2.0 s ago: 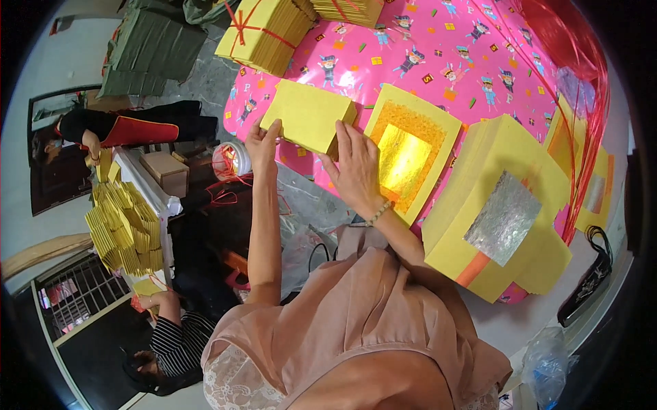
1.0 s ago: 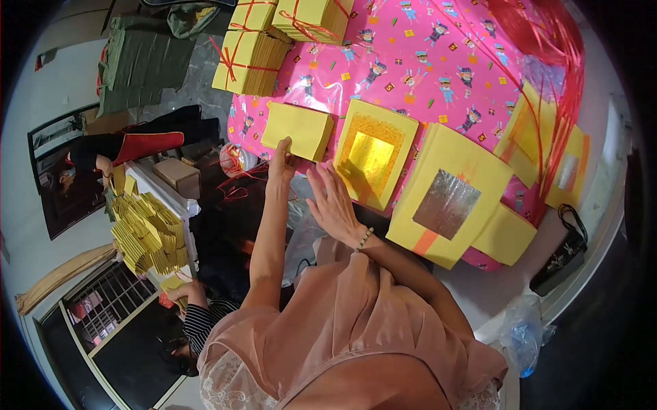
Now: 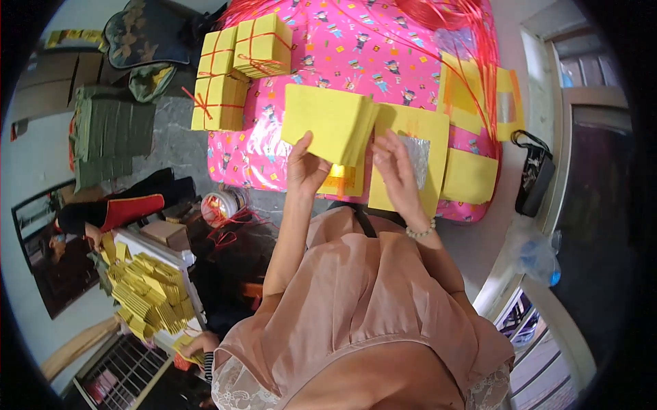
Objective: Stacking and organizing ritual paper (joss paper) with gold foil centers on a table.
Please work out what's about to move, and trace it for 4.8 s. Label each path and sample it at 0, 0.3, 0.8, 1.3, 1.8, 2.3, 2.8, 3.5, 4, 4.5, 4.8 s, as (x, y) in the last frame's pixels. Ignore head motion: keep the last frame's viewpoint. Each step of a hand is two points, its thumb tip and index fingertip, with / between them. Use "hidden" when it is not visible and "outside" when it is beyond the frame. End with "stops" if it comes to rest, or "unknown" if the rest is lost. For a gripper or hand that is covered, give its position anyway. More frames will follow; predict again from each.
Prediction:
stack of folded yellow joss paper: (328, 123) (392, 132) (412, 142) (412, 146) stops
yellow gold-foil joss paper: (343, 177) (343, 177) (343, 177) (343, 177) (343, 177) (343, 177) (343, 177) (343, 177) (335, 154) stops
left hand: (308, 133)/(317, 124) (381, 138)/(381, 131) (373, 134)/(373, 134) (370, 132)/(366, 128) (376, 144)/(370, 124) (377, 158)/(369, 139) (307, 170)/(304, 160) (330, 193)/(332, 176) (330, 185)/(328, 182) stops
right hand: (376, 158)/(388, 132) (431, 150)/(423, 139) (437, 150)/(430, 144) (441, 146)/(429, 143) (439, 149)/(432, 140) (437, 158)/(441, 143) (444, 177)/(457, 155) (348, 187)/(346, 176) stops

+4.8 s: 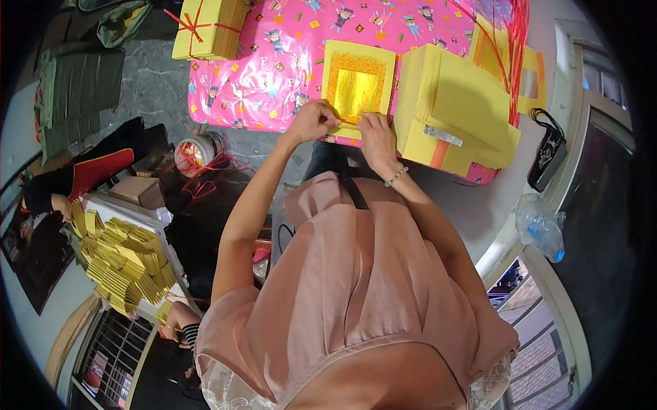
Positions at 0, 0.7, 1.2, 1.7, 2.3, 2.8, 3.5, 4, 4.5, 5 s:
yellow gold-foil joss paper: (357, 90) (360, 89) (360, 98) (358, 97) (357, 92) (357, 93) (362, 98) (360, 63) stops
left hand: (337, 124)/(333, 123) (333, 126)/(330, 126) (332, 119)/(326, 120) (332, 106)/(326, 106) (335, 100)/(327, 101) (334, 100)/(326, 101) (333, 102)/(327, 92) (341, 42)/(346, 28) (343, 39)/(349, 27) (353, 37)/(359, 29)
right hand: (363, 129)/(361, 124) (366, 133)/(366, 114) (364, 140)/(367, 123) (365, 129)/(363, 123) (366, 126)/(367, 116) (369, 122)/(367, 116) (359, 131)/(359, 124) (341, 97)/(352, 74) (336, 89)/(349, 65) (334, 88)/(348, 64)

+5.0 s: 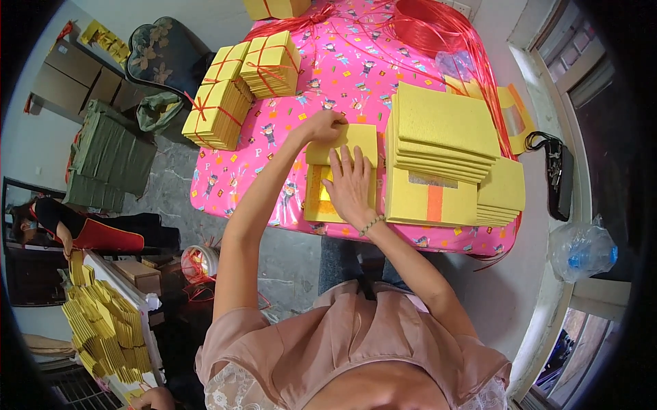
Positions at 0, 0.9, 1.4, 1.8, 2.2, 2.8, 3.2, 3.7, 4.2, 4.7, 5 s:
yellow gold-foil joss paper: (343, 145) (343, 144) (344, 146) (344, 145) (344, 147) (344, 145) (344, 146) (344, 145) (343, 138) (301, 91) (422, 77)
left hand: (340, 129)/(345, 123) (347, 129)/(345, 126) (348, 130)/(347, 125) (347, 131)/(346, 124) (348, 133)/(347, 125) (348, 131)/(347, 122) (347, 133)/(348, 117) (318, 126)/(314, 111) (314, 138)/(300, 136) (267, 108)/(268, 100) (360, 75)/(351, 58)
right hand: (324, 180)/(333, 150) (322, 181)/(333, 153) (318, 184)/(333, 154) (315, 187)/(329, 156) (314, 189)/(321, 158) (323, 186)/(353, 155) (329, 188)/(353, 156) (334, 174)/(346, 152) (336, 162)/(345, 150) (327, 196)/(340, 169) (326, 201)/(336, 177)

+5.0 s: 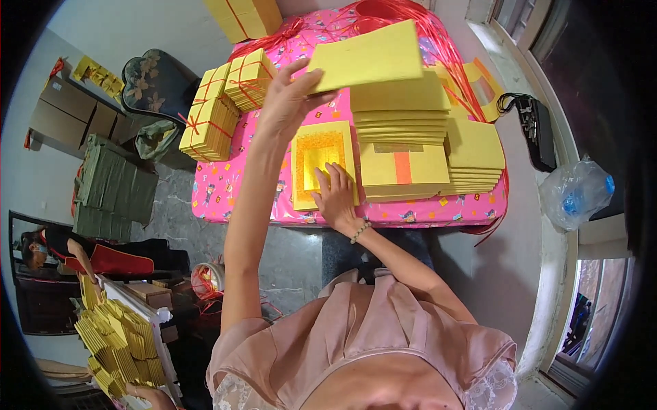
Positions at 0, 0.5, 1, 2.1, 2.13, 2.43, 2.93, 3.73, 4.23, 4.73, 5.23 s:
yellow gold-foil joss paper: (365, 59) (400, 89) (401, 91) (402, 83) stops
yellow gold-foil joss paper: (322, 164) (322, 164) (322, 164) (322, 164) (322, 164) (314, 168) (311, 168) (309, 163) (313, 148) (317, 138) (317, 138)
left hand: (313, 69)/(308, 59) (368, 89)/(357, 72) (367, 96)/(362, 85) (311, 196)/(307, 185) (312, 201)/(307, 187) (314, 211)/(310, 193) (313, 202)/(310, 198) (314, 198)/(305, 187) (309, 150)/(303, 144) (311, 136)/(312, 125) (319, 131)/(320, 125)
right hand: (313, 193)/(318, 169) (313, 195)/(317, 174) (313, 195)/(318, 176) (330, 202)/(328, 189) (332, 203)/(329, 190) (332, 206)/(335, 200) (332, 193)/(336, 195) (331, 189)/(335, 189) (315, 189)/(311, 169) (309, 175)/(311, 149) (308, 171)/(312, 147)

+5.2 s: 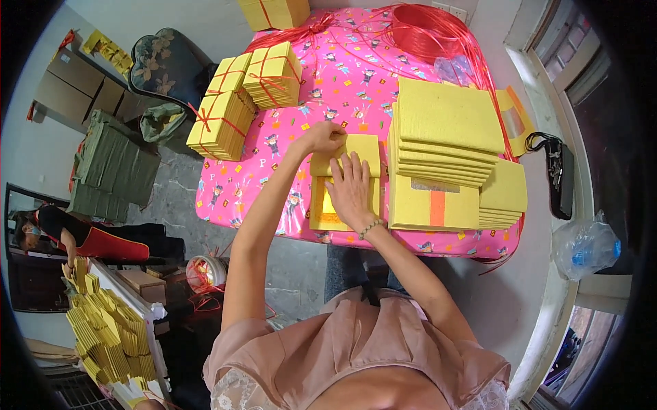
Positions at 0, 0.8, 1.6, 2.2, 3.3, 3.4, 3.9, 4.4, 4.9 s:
yellow gold-foil joss paper: (346, 156) (346, 155) (350, 155) (351, 157) (352, 156) (350, 155) (346, 151) (346, 147) (323, 133)
left hand: (342, 140)/(343, 133) (345, 140)/(344, 135) (350, 145)/(347, 135) (348, 142)/(347, 131) (330, 144)/(330, 128) (325, 143)/(326, 128) (307, 139)/(306, 134) (326, 149)/(308, 145) (303, 155)/(294, 138)
right hand: (327, 184)/(334, 160) (328, 177)/(337, 158) (327, 187)/(341, 164) (331, 190)/(357, 158) (331, 195)/(354, 157) (330, 193)/(351, 157) (333, 171)/(350, 155) (335, 166)/(350, 159) (335, 224)/(345, 194)

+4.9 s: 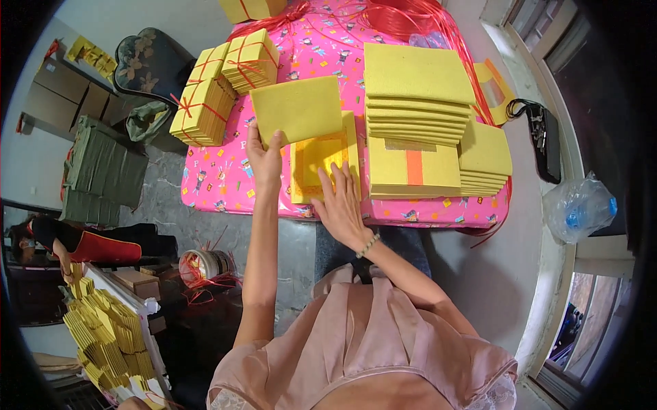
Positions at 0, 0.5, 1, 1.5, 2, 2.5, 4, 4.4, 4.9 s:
yellow gold-foil joss paper: (297, 110) (338, 42) (405, 70) (409, 80) (410, 85) (414, 74) (430, 73) stops
left hand: (279, 131)/(269, 116) (297, 62)/(285, 41) (382, 74)/(357, 55) (385, 80)/(364, 66) (385, 88)/(367, 71) (387, 73)/(370, 70) (317, 199)/(314, 188) (317, 193)/(314, 189) (318, 191)/(313, 189)
right hand: (316, 198)/(323, 167) (417, 97)/(436, 71) (448, 74)/(459, 66) (445, 84)/(459, 71) (445, 90)/(459, 76) (458, 79)/(475, 67) (336, 193)/(340, 190) (337, 189)/(340, 188) (337, 187)/(338, 185)

